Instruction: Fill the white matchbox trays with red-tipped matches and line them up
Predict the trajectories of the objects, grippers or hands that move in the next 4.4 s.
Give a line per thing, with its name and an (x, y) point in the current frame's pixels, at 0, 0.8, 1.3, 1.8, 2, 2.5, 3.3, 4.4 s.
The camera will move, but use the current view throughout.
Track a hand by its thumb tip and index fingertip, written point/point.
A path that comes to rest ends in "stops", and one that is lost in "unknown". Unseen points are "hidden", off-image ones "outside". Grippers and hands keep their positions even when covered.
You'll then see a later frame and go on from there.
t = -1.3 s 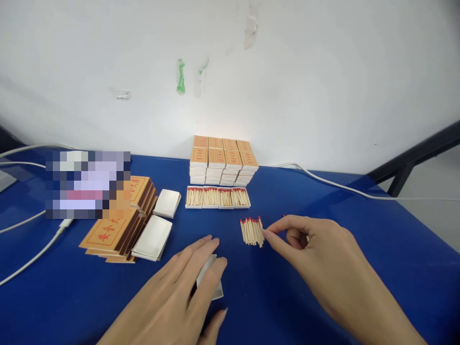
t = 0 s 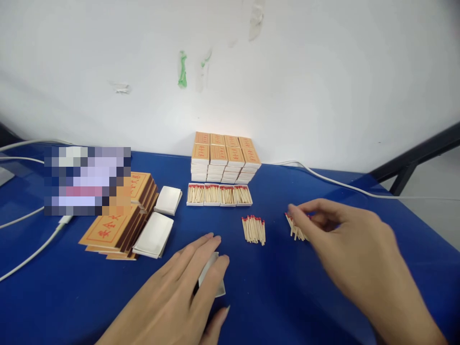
red-tipped match: (291, 219) (289, 225) (263, 228) hidden hidden hidden hidden hidden
red-tipped match: hidden hidden hidden (297, 251) (297, 251) (269, 230) hidden hidden
right hand: (288, 209)/(294, 223) (288, 212)/(294, 224) (262, 214)/(268, 227) (289, 237)/(299, 238) (292, 245)/(302, 248) (271, 222)/(272, 233) (283, 226)/(284, 236) (281, 222)/(286, 231)

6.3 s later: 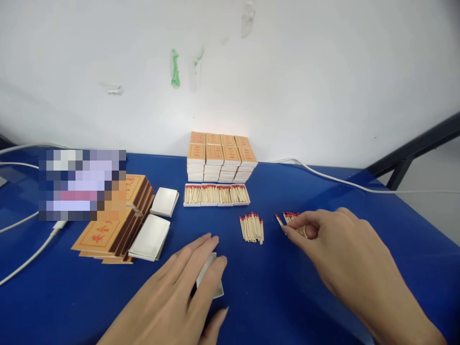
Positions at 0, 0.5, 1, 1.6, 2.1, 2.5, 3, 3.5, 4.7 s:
pinch of red-tipped matches: (281, 224) (264, 225) (261, 226) hidden hidden hidden hidden hidden hidden
pinch of red-tipped matches: hidden hidden hidden (290, 224) (281, 217) (262, 230) (262, 230) (262, 229) hidden
right hand: (284, 222)/(286, 231) (267, 224)/(272, 237) (261, 222)/(271, 239) (289, 214)/(295, 225) (282, 220)/(286, 232) (265, 231)/(271, 245) (266, 234)/(274, 251) (264, 230)/(272, 247) (297, 221)/(298, 230)

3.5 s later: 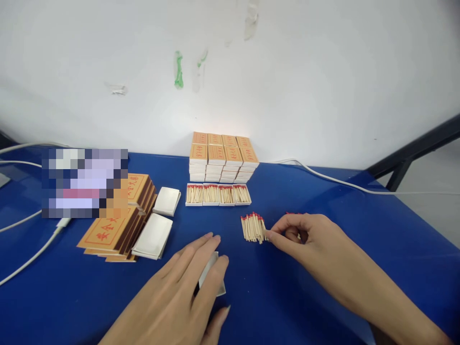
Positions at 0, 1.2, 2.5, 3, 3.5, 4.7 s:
white matchbox tray: (211, 276) (211, 276) (211, 276) (211, 276) (211, 276) (218, 286)
pinch of red-tipped matches: hidden (294, 228) (279, 219) (257, 226) hidden hidden
left hand: (221, 294)/(225, 261) (222, 296)/(224, 261) (220, 293)/(224, 258) (218, 292)/(224, 259) (209, 291)/(221, 257) (211, 305)/(224, 263)
right hand: (265, 229)/(274, 247) (298, 221)/(299, 230) (278, 211)/(286, 229) (261, 214)/(269, 234) (243, 219)/(269, 233) (241, 229)/(239, 235)

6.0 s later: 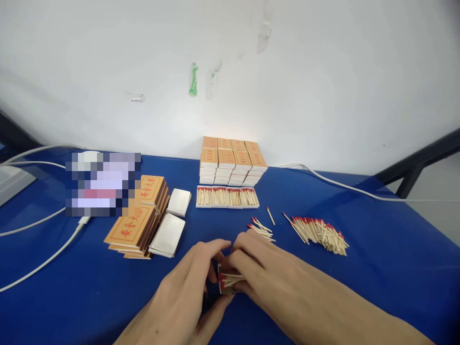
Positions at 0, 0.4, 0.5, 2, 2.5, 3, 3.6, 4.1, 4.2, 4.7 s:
white matchbox tray: (235, 280) (234, 276) (234, 276) (239, 275) (238, 265) (237, 264) (237, 255) (231, 264) (229, 264) (232, 262)
bundle of red-tipped matches: (232, 280) (235, 274) (235, 274) (239, 275) (238, 265) (237, 264) (238, 255) (231, 264) (229, 263) (234, 262)
left hand: (218, 286)/(228, 246) (219, 286)/(229, 248) (218, 286)/(231, 247) (233, 284)/(234, 277) (224, 285)/(223, 238) (226, 283)/(224, 239) (210, 290)/(242, 263) (221, 278)/(227, 229) (222, 278)/(225, 227) (221, 275)/(228, 258)
right hand: (244, 278)/(242, 289) (243, 283)/(234, 271) (249, 277)/(239, 264) (242, 292)/(249, 275) (246, 280)/(235, 254) (243, 275)/(234, 257) (246, 266)/(233, 250) (240, 278)/(228, 247) (240, 278)/(227, 251) (241, 272)/(231, 258)

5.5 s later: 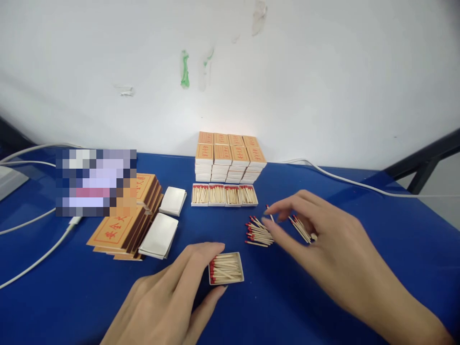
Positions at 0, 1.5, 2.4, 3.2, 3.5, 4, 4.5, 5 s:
small bunch of red-tipped matches: (260, 229) (270, 216) (226, 268) hidden hidden hidden hidden hidden
a few red-tipped matches: (257, 240) (257, 240) hidden (259, 236) (256, 236) (239, 268) (231, 264) hidden
red-tipped match: hidden hidden hidden (244, 231) (244, 231) (244, 231) (245, 232) (229, 261)
right hand: (265, 223)/(266, 218) (266, 215)/(267, 220) (232, 271)/(225, 274) (258, 233)/(260, 236) (260, 232)/(260, 241) (249, 263)/(249, 273) (243, 245)/(238, 242) (243, 254)/(237, 264)

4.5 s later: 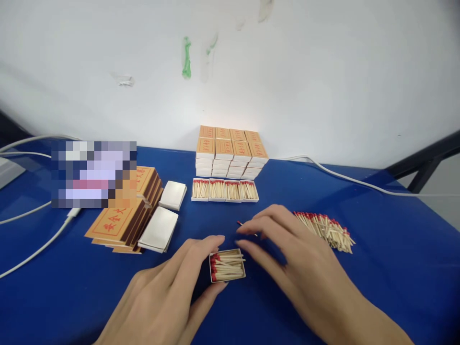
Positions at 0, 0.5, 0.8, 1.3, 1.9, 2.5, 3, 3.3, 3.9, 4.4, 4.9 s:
white matchbox tray: (227, 265) (225, 265) (227, 264) (231, 255) (232, 254) (232, 259) (233, 265) (233, 268) (233, 258) (236, 254) (271, 212)
bundle of red-tipped matches: (227, 265) (224, 265) (227, 264) (231, 255) (232, 254) (232, 259) (233, 265) (233, 268) (233, 258) (236, 254) (271, 212)
red-tipped match: (246, 227) (230, 255) hidden hidden hidden hidden hidden hidden hidden hidden hidden
left hand: (217, 272)/(222, 242) (215, 273)/(217, 238) (214, 271)/(217, 236) (209, 278)/(216, 228) (219, 271)/(223, 235) (217, 271)/(225, 244) (216, 266)/(226, 237) (204, 262)/(224, 234) (207, 267)/(222, 255) (208, 272)/(225, 255) (208, 260)/(225, 246)
right hand: (244, 240)/(239, 237) (244, 249)/(238, 258) (231, 276)/(226, 252) (238, 267)/(228, 255) (245, 259)/(239, 239) (242, 249)/(238, 258) (236, 253)/(234, 256) (236, 296)/(226, 246) (236, 281)/(226, 243) (240, 274)/(229, 237) (267, 227)/(264, 201)

